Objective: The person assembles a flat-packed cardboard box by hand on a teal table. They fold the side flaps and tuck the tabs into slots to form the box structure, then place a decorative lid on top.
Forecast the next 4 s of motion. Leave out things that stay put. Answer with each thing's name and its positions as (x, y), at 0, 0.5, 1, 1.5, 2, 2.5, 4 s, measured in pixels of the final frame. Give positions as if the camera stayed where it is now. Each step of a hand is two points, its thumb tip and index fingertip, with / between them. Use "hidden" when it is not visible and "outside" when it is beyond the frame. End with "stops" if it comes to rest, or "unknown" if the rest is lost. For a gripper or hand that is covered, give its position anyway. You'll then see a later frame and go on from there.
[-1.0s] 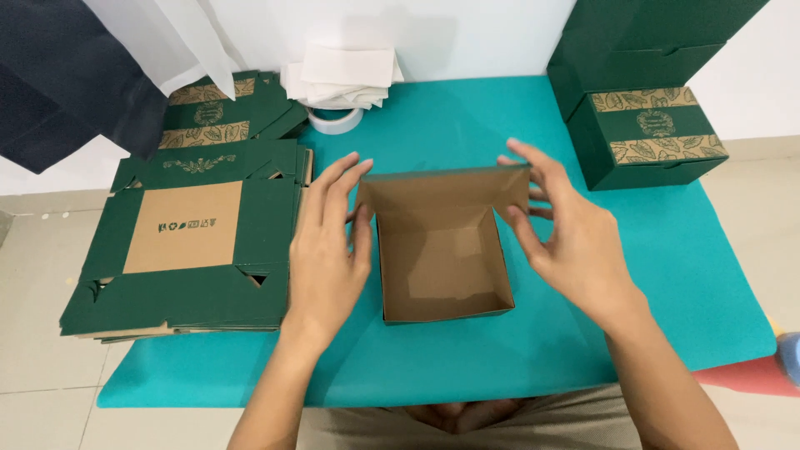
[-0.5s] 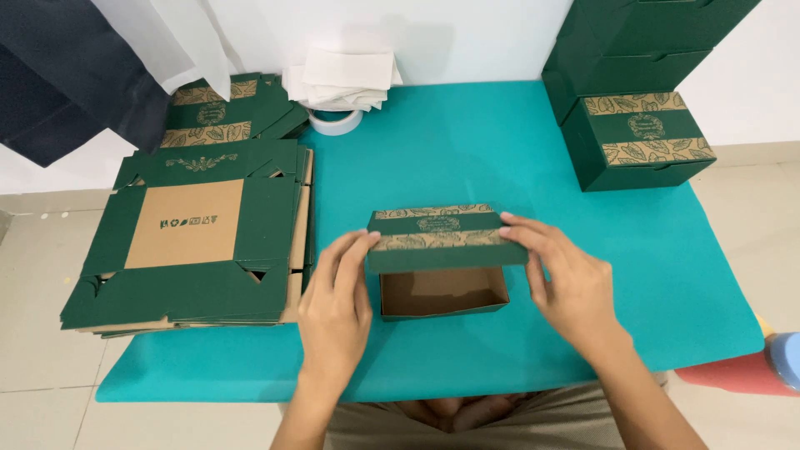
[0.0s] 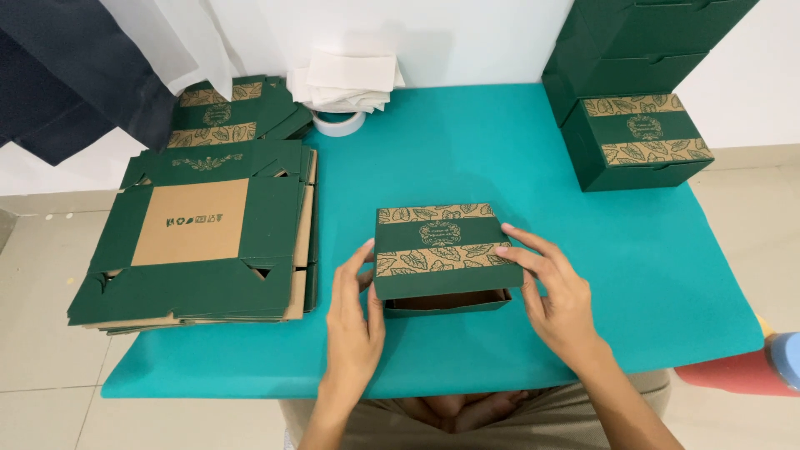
left hand: (369, 285)/(369, 245) (374, 295)/(380, 256) (390, 302)/(379, 254) (391, 302)/(389, 265) (390, 305)/(389, 269) (391, 308)/(391, 278) (401, 253)/(369, 206)
right hand: (528, 264)/(502, 253) (529, 278)/(500, 265) (521, 297)/(497, 261) (501, 294)/(485, 276) (512, 297)/(487, 277) (509, 300)/(496, 282) (468, 253)/(480, 204)

